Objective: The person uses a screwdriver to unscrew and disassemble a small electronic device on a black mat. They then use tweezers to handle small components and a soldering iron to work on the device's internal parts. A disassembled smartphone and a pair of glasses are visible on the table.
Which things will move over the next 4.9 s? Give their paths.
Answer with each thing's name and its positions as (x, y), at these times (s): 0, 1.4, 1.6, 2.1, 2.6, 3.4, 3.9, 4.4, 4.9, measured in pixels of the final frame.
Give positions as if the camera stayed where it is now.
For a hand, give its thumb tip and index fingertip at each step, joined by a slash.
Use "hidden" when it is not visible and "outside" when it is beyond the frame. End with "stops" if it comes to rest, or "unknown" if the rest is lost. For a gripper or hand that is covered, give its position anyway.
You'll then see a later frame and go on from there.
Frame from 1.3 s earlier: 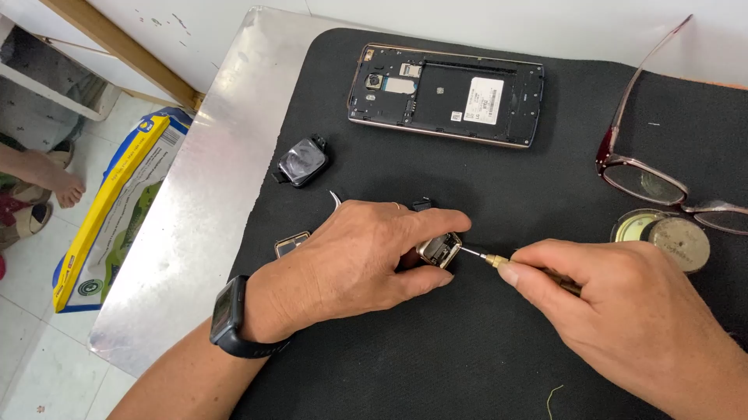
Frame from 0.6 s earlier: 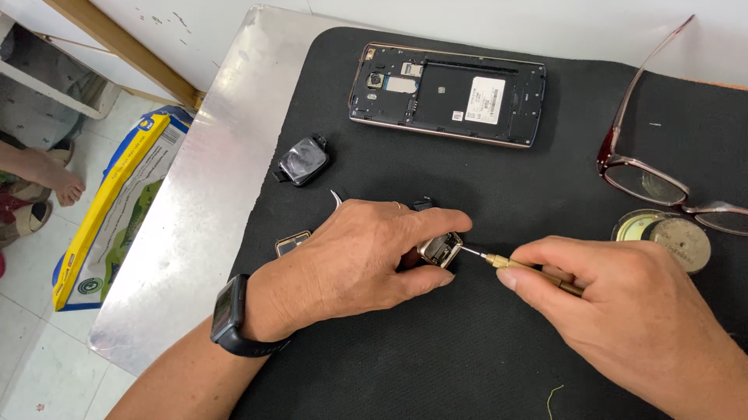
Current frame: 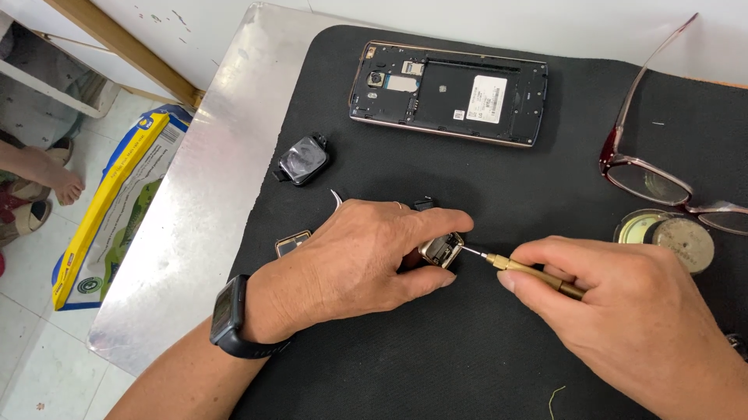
gold precision screwdriver: (532, 273) (539, 270) (540, 270) (535, 270) (529, 271) (525, 271) (521, 273) (519, 275) (513, 276)
right hand: (516, 273)/(516, 286) (519, 262)/(525, 258) (519, 264)/(527, 258) (519, 263)/(524, 261) (521, 269)/(512, 244) (517, 259)/(503, 249) (514, 261)/(501, 252) (513, 264)/(499, 257) (513, 258)/(505, 260)

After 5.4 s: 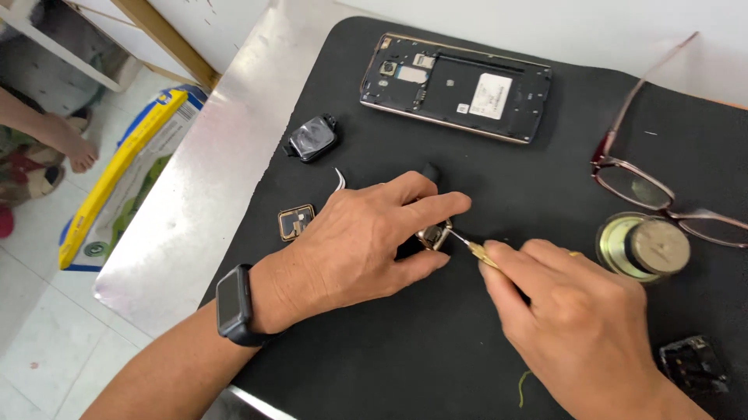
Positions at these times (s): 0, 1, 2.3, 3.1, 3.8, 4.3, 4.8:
gold precision screwdriver: (491, 262) (485, 255) (578, 270) (590, 268) (589, 241) (591, 267) (554, 253)
left hand: (437, 248)/(463, 202) (437, 253)/(453, 243) (431, 237)/(447, 238) (437, 246)/(443, 191) (428, 236)/(444, 218) (428, 223)/(434, 201) (428, 219)/(437, 201)
right hand: (493, 248)/(491, 255) (498, 257)/(504, 281) (561, 261)/(549, 265) (556, 260)/(572, 258) (555, 239)/(585, 196) (554, 251)/(597, 238) (525, 238)/(574, 222)

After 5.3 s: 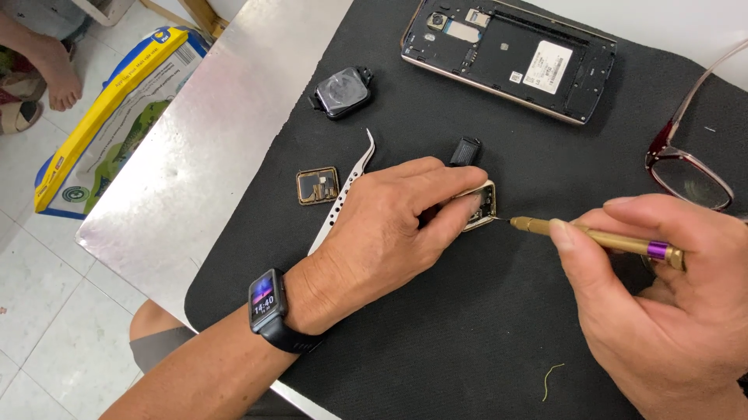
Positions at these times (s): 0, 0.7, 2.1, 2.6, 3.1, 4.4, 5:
gold precision screwdriver: (596, 238) (607, 231) (621, 209) (614, 207) (614, 207) (604, 222) (605, 214)
gold smartwatch case: (477, 207) (480, 209) (480, 214) (482, 215) (484, 215) (486, 221) (480, 218)
left hand: (477, 196)/(487, 178) (482, 207)/(489, 184) (479, 206)/(495, 182) (481, 205)/(498, 182) (483, 204)/(500, 180) (474, 212)/(506, 199) (469, 202)/(498, 188)
right hand: (562, 210)/(618, 207) (575, 215)/(638, 192) (611, 185)/(665, 162) (610, 195)/(656, 161) (612, 203)/(653, 163) (600, 195)/(642, 177) (594, 189)/(635, 168)

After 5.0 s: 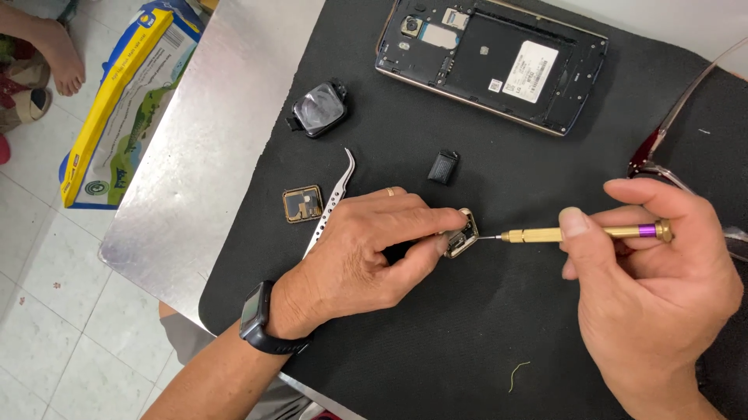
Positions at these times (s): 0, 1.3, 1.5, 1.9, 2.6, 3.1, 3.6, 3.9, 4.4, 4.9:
gold precision screwdriver: (579, 234) (660, 245) (666, 244) (682, 250) outside outside outside outside outside outside
gold smartwatch case: (459, 233) (462, 216) stops
round metal speaker magnet: hidden hidden hidden (641, 254) (641, 254) (641, 254) (641, 254) (640, 254) (463, 274) (459, 283)
left hand: (440, 233)/(466, 223) (554, 294)/(556, 269) (558, 299)/(560, 290) (553, 288)/(559, 293) (647, 302)/(647, 292) (687, 275)/(710, 265) (706, 314)/(706, 234) (690, 292)/(704, 246) (495, 321)/(505, 283) (484, 316)/(502, 284)
right hand: (571, 208)/(612, 189) (692, 228)/(718, 188) (696, 233)/(732, 188) (701, 238)/outside outside outside outside outside outside outside

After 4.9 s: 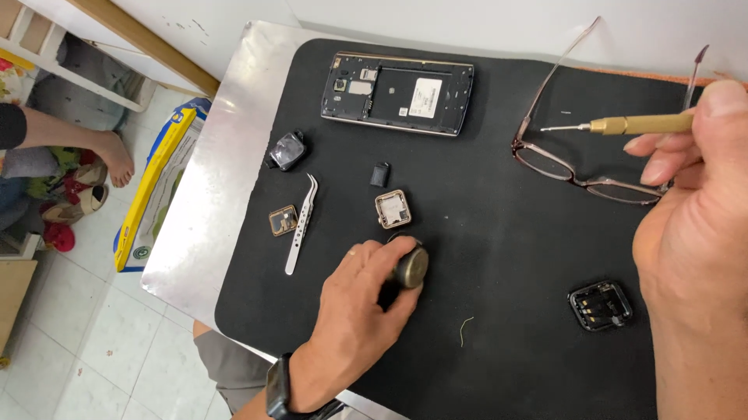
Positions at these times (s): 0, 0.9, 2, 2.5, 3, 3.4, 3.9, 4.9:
gold precision screwdriver: (660, 124) (649, 123) hidden hidden hidden outside (698, 238) (665, 302)
round metal speaker magnet: (407, 264) (378, 297) (477, 192) (654, 245) (575, 120) (642, 216) (520, 244) outside
red-framed glasses: (580, 176) (580, 176) (580, 176) outside outside outside (603, 182) (612, 180)
black open smartwatch housing: (601, 306) (601, 306) (601, 306) (601, 306) (601, 306) (601, 306) (601, 306) (615, 284)
left hand: (414, 278)/(414, 245) (415, 316)/(393, 262) (506, 209)/(500, 160) (654, 269)/(708, 206) (600, 142)/(609, 86) (654, 242)/(681, 192) (540, 273)/(555, 229) outside/(616, 411)
right hand: (713, 101)/(686, 124) (708, 103)/(669, 107) (725, 193)/(706, 143) unknown

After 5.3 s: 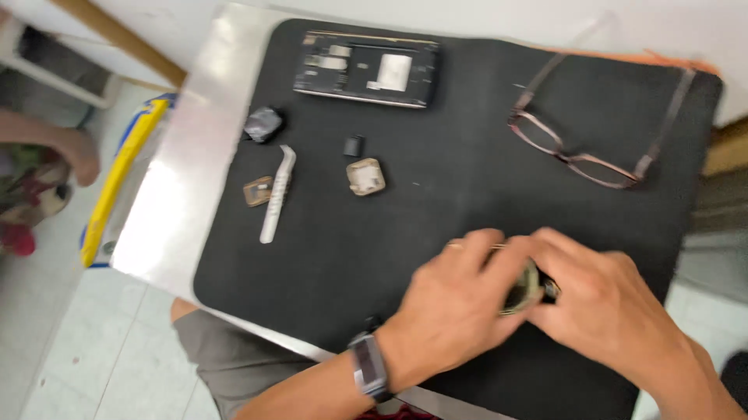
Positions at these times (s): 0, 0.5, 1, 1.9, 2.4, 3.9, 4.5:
gold precision screwdriver: (552, 289) (587, 266) (527, 236) (427, 187) (428, 186) (371, 239) (383, 243)
round metal speaker magnet: (518, 283) (355, 279) (258, 264) (372, 177) (355, 185) (263, 145) (272, 108)
black open smartwatch housing: (546, 289) (530, 252) hidden hidden hidden (511, 252) (511, 252)
silver curved tweezers: (277, 195) (277, 195) (277, 195) (277, 195) (277, 195) (297, 201) (300, 196)
left hand: (523, 298)/(522, 248) (368, 282)/(354, 247) (283, 260)/(256, 227) (380, 185)/(364, 143) (363, 197)/(354, 155) (278, 152)/(257, 113) (284, 115)/(271, 80)
right hand: (534, 294)/(521, 255) (528, 268)/(540, 223) (408, 212)/(397, 169) (396, 201)/(404, 190) (402, 202)/(407, 192) (295, 262)/(304, 260) (305, 249)/(318, 269)

